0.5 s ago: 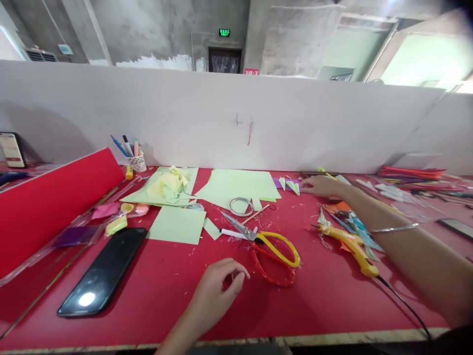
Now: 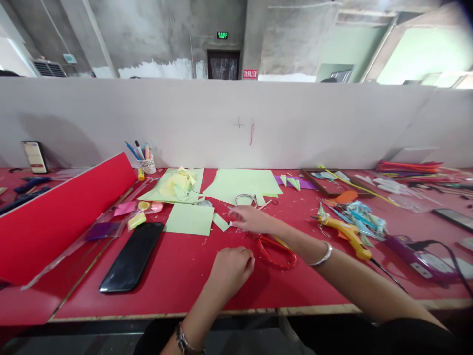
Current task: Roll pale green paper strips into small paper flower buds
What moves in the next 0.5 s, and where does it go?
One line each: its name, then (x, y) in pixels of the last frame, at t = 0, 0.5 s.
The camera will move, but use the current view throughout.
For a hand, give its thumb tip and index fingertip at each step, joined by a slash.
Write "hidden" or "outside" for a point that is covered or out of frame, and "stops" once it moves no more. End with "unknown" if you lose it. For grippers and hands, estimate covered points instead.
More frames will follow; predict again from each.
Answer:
left hand: (250, 259)/(248, 264) (236, 256)/(237, 262)
right hand: (234, 222)/(229, 216) (207, 211)/(209, 205)

